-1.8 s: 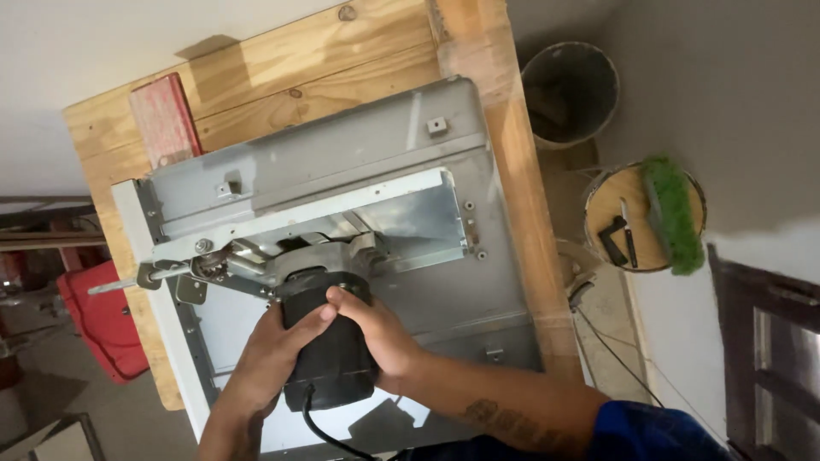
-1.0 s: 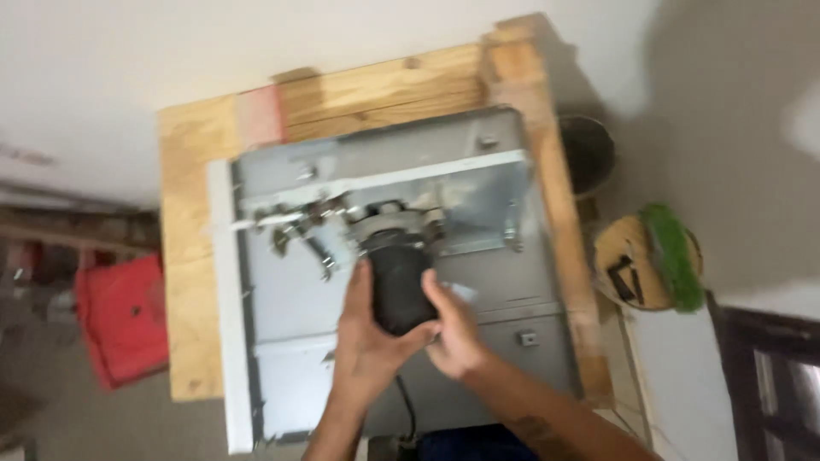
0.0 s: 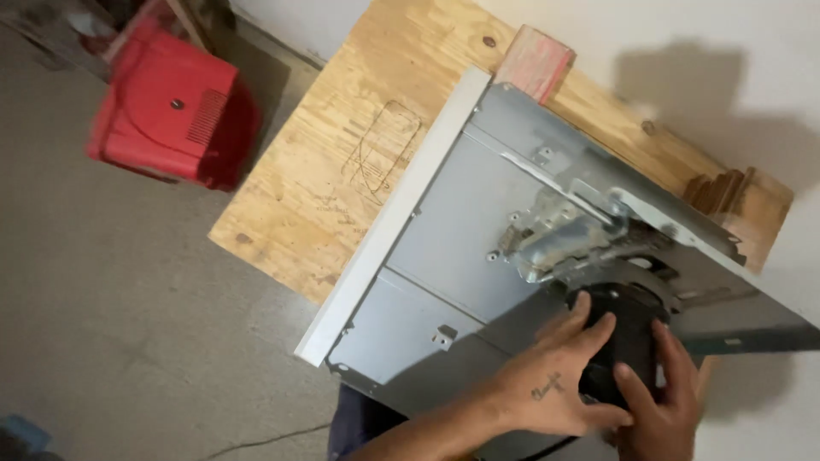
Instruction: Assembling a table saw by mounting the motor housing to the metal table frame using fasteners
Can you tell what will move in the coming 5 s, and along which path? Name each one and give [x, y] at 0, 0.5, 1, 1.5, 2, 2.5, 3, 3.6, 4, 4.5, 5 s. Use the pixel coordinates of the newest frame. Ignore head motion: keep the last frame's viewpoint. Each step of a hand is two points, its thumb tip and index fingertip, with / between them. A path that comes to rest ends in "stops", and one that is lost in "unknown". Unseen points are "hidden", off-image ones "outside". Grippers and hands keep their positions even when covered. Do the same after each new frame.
left hand: [618, 414]/[605, 310] [585, 383]/[595, 309] [476, 253]/[490, 246] [496, 230]/[500, 229] [487, 231]/[501, 226] [487, 239]/[499, 230] [485, 241]/[495, 230] [477, 279]/[476, 264] [464, 272]/[459, 261] [469, 272]/[459, 263] [477, 278]/[467, 272]
right hand: [625, 360]/[657, 328] [634, 351]/[619, 337] [625, 345]/[613, 329] [623, 339]/[609, 330] [646, 335]/[601, 323] [637, 336]/[590, 317] [597, 367]/[582, 336] [513, 460]/[512, 436] outside/[511, 433] [490, 426]/[486, 422] [496, 447]/[494, 454]

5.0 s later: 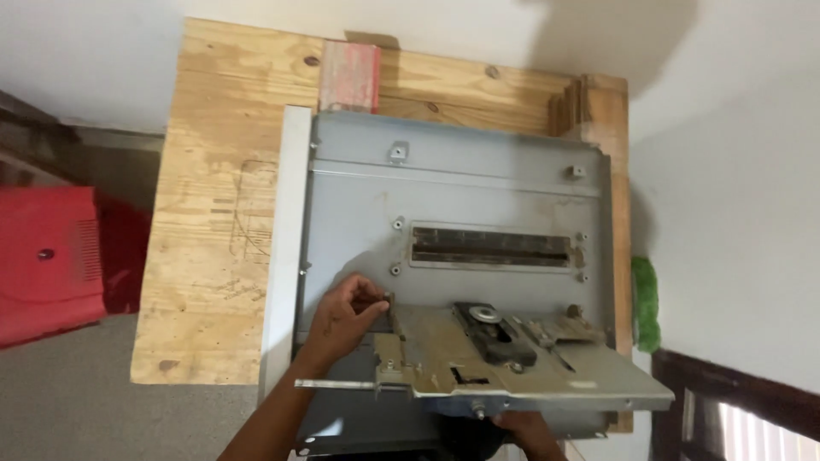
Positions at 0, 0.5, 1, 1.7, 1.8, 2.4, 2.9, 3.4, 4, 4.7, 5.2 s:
left hand: [385, 303]/[373, 302] [380, 304]/[391, 292] [385, 294]/[389, 294] [380, 295]/[382, 301] [380, 296]/[383, 300] [374, 298]/[382, 291] [374, 295]/[380, 299] [373, 296]/[381, 295] [369, 305]/[373, 305] [364, 289]/[369, 297] [349, 301]/[376, 295]
right hand: [495, 421]/[497, 427] [494, 416]/[495, 394] [485, 400]/[482, 368] [502, 397]/[500, 374] [508, 396]/[508, 393] [529, 393]/[530, 369] [527, 396]/[523, 372] [530, 399]/[537, 371] [544, 384]/[548, 381] [556, 370]/[534, 355] [538, 358]/[507, 347]

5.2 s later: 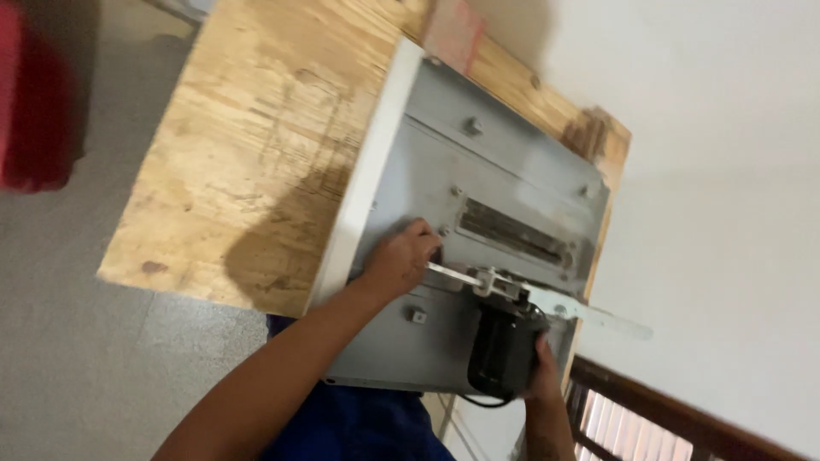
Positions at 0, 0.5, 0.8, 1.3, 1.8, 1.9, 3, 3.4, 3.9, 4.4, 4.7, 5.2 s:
left hand: [429, 252]/[438, 253] [431, 250]/[443, 247] [433, 251]/[438, 252] [440, 246]/[445, 245] [439, 252]/[435, 246] [440, 253]/[435, 249] [436, 259]/[442, 252] [431, 264]/[436, 246] [456, 403]/[438, 368] [512, 388]/[474, 337] [532, 389]/[505, 341] [520, 380]/[478, 339]
right hand: [543, 334]/[510, 322] [538, 339]/[504, 324] [535, 345]/[506, 333] [532, 364]/[513, 365] [527, 357]/[505, 358] [523, 355]/[502, 356] [515, 353]/[487, 348] [492, 340]/[478, 334] [513, 356]/[493, 321] [541, 365]/[511, 343] [558, 369]/[520, 346] [552, 363]/[529, 353]

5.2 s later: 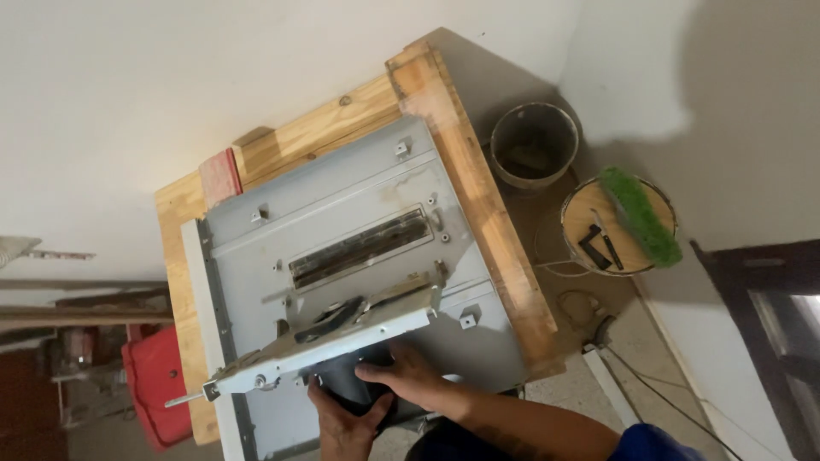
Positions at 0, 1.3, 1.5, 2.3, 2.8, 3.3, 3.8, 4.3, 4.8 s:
left hand: [388, 394]/[317, 380] [360, 369]/[328, 337] [366, 372]/[329, 343] [377, 387]/[333, 347] [378, 387]/[334, 349] [381, 391]/[337, 358] [387, 397]/[323, 365] [389, 399]/[346, 370] [389, 399]/[333, 361]
right hand: [356, 371]/[366, 365] [336, 333]/[334, 319] [338, 340]/[334, 327] [343, 355]/[337, 335] [345, 356]/[341, 330] [348, 362]/[345, 341] [354, 373]/[362, 369] [359, 376]/[369, 360] [368, 375]/[378, 367]

